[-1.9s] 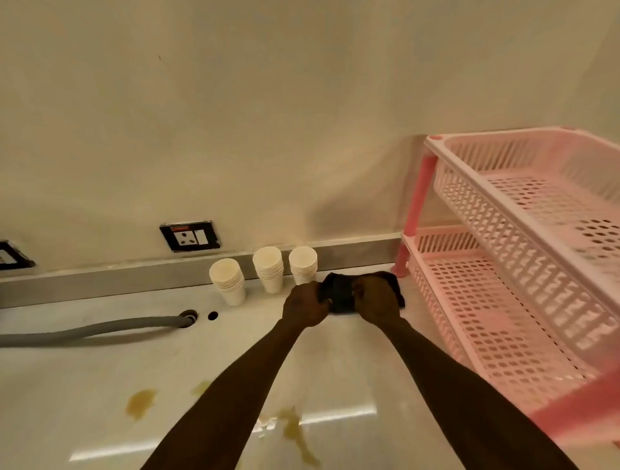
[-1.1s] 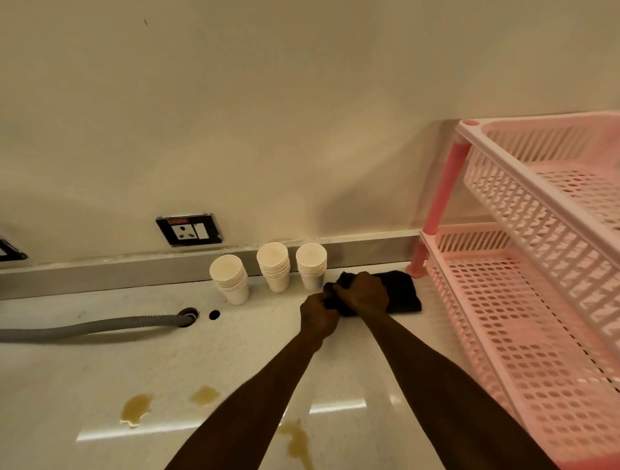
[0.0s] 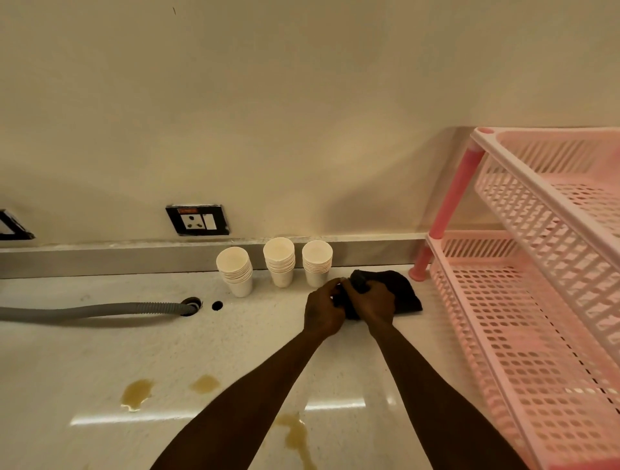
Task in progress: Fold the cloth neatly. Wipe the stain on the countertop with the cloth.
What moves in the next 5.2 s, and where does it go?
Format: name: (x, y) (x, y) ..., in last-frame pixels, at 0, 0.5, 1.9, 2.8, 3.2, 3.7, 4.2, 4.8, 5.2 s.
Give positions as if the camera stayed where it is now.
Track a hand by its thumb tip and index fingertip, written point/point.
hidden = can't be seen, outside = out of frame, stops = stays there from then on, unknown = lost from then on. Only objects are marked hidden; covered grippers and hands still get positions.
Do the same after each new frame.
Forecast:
dark cloth: (380, 293) (377, 285) (317, 388) (296, 413) (308, 418) (323, 410) (295, 388) (296, 401) (297, 435)
left hand: (340, 306)/(336, 279) (349, 288)/(342, 292) (313, 341)/(302, 291) (235, 413)/(244, 381) (245, 405)/(244, 392) (265, 424)/(262, 405) (237, 370)/(239, 353) (246, 434)/(261, 394) outside/(246, 442)
right hand: (346, 279)/(353, 290) (370, 275)/(371, 271) (346, 316)/(335, 320) (341, 361)/(323, 366) (324, 359)/(309, 352) (337, 346)/(321, 347) (336, 376)/(339, 331) (337, 441)/(329, 410) (301, 385)/(314, 383)

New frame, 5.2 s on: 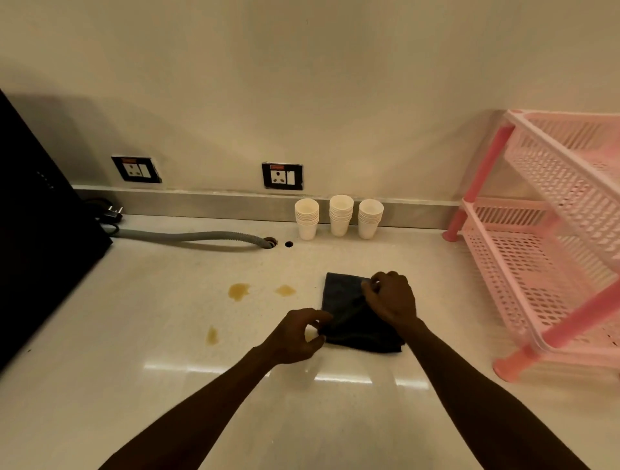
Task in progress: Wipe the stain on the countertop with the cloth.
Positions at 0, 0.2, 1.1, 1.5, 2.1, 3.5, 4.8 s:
dark cloth: (360, 313) (361, 312) (361, 313) (348, 315) (338, 329) (328, 341) (220, 349)
left hand: (321, 338)/(325, 314) (306, 342)/(308, 322) (211, 356)/(204, 341) (198, 358)/(187, 343) (197, 351)/(179, 331) (183, 342)/(172, 321) (171, 341)/(152, 320)
right hand: (364, 282)/(371, 286) (341, 300)/(355, 295) (332, 315)/(363, 294) (326, 319)/(332, 295) (312, 334)/(324, 307) (314, 344)/(321, 322) (206, 370)/(196, 348)

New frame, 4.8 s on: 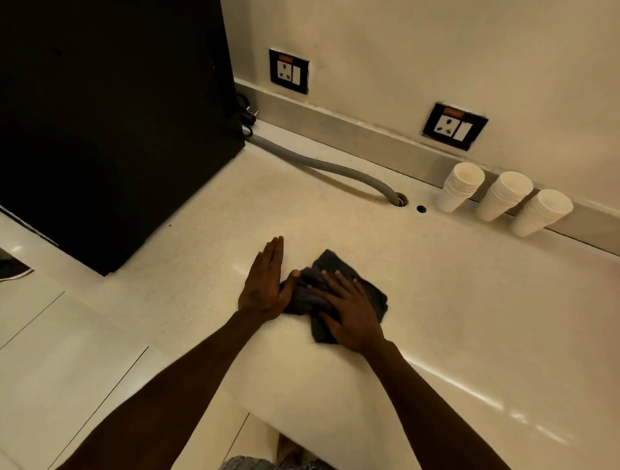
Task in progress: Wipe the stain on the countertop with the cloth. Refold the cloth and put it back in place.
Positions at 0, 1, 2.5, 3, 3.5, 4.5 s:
dark cloth: (335, 297) (458, 333) (458, 363) (478, 344) (524, 331) (529, 350)
left hand: (296, 271)/(278, 241) (308, 279)/(288, 246) (447, 357)/(444, 337) (484, 318)/(474, 293) (476, 309)/(493, 283) (521, 307)/(504, 310)
right hand: (319, 311)/(312, 285) (444, 329)/(452, 310) (489, 350)/(471, 333) (517, 359)/(509, 344) (565, 357)/(584, 332) (588, 375)/(593, 350)

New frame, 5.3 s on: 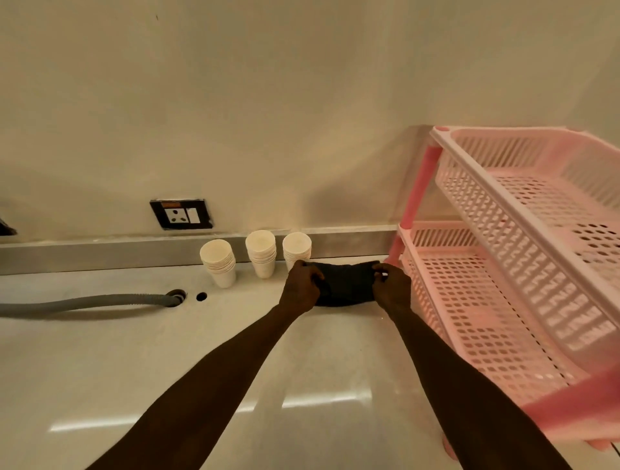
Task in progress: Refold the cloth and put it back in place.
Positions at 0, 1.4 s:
left hand: (309, 286)/(320, 281) (324, 302)/(323, 281)
right hand: (376, 277)/(373, 268) (351, 293)/(353, 272)

